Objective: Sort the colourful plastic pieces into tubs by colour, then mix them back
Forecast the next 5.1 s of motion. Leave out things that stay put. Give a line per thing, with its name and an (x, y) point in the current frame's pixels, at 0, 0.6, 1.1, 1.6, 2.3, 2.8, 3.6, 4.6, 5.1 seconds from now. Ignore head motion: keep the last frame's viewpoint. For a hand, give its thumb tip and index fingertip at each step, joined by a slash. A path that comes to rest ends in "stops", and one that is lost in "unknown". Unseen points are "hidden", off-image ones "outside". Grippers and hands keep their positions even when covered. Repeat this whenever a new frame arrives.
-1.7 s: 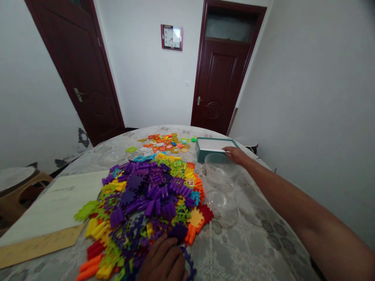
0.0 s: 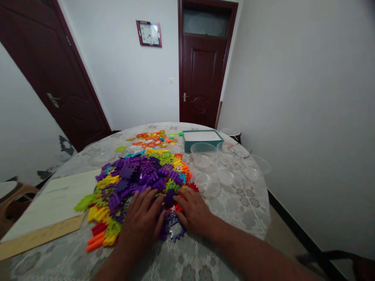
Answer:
left hand: (162, 209)/(166, 197) (161, 197)/(162, 182) (159, 186)/(157, 172) (169, 183)/(175, 171) (164, 246)/(154, 210) (158, 222)/(159, 203) (162, 219)/(158, 204) (155, 212)/(165, 204) (158, 192)/(162, 186)
right hand: (177, 212)/(174, 197) (172, 208)/(169, 190) (165, 182)/(167, 170) (174, 178)/(175, 165) (172, 199)/(169, 200) (177, 220)/(170, 218) (178, 222)/(175, 220) (169, 233)/(169, 229) (169, 225)/(168, 223)

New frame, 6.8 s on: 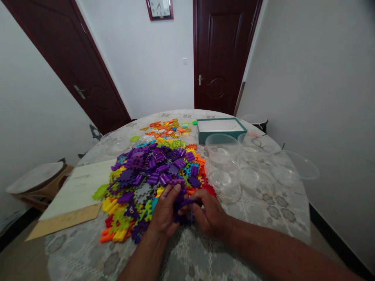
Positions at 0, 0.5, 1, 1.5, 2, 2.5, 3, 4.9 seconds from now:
handful of purple plastic pieces: (183, 205) (184, 205) (179, 202) (180, 203) (177, 200) (178, 200) (178, 202) (175, 206)
flat purple plastic piece: hidden hidden hidden hidden hidden hidden (188, 199) (204, 125)
right hand: (192, 206)/(189, 202) (192, 205)/(186, 187) (187, 211)/(185, 188) (187, 214)/(185, 191) (186, 208)/(184, 187) (184, 207)/(183, 186) (193, 208)/(190, 191) (205, 118)/(207, 118)

